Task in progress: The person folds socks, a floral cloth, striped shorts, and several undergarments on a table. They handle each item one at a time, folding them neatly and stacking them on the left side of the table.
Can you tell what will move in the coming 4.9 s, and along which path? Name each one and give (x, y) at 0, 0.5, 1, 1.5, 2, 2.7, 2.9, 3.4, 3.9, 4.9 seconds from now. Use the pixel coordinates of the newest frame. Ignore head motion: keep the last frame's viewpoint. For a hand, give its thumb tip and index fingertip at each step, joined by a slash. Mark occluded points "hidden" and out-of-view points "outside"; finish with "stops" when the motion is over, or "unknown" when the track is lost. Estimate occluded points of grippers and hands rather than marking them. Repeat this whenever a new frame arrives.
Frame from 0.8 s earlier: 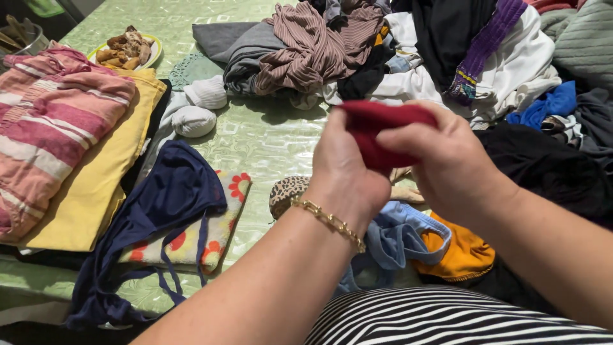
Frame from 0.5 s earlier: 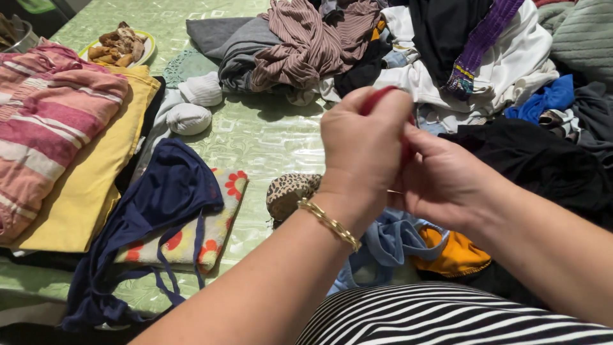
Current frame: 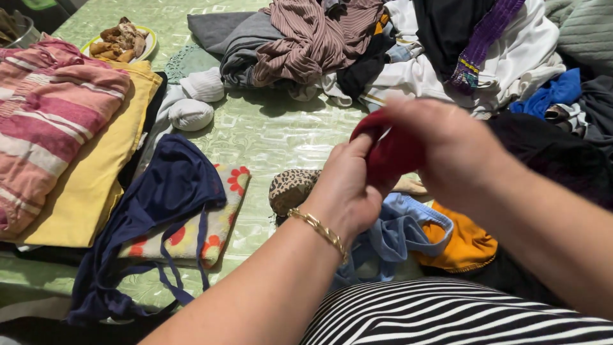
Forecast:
dark red garment: (391, 147) (403, 119) (408, 126) (384, 130) (400, 142) (359, 157) (306, 127) (237, 130) (234, 136) (234, 136)
left hand: (368, 130)/(373, 127) (379, 84)/(389, 88) (372, 121)/(371, 120) (343, 93)/(351, 98) (370, 145)/(371, 142) (328, 146)/(335, 150) (293, 134)/(284, 127) (237, 161)/(231, 140) (344, 213)/(336, 199) (336, 184)/(331, 161)
right hand: (399, 99)/(382, 111) (416, 104)/(396, 105) (430, 86)/(416, 90) (402, 126)/(387, 119) (430, 100)/(414, 107) (355, 99)/(352, 111) (361, 101)/(353, 115) (377, 136)/(369, 144) (388, 209)/(392, 198) (415, 165)/(411, 154)

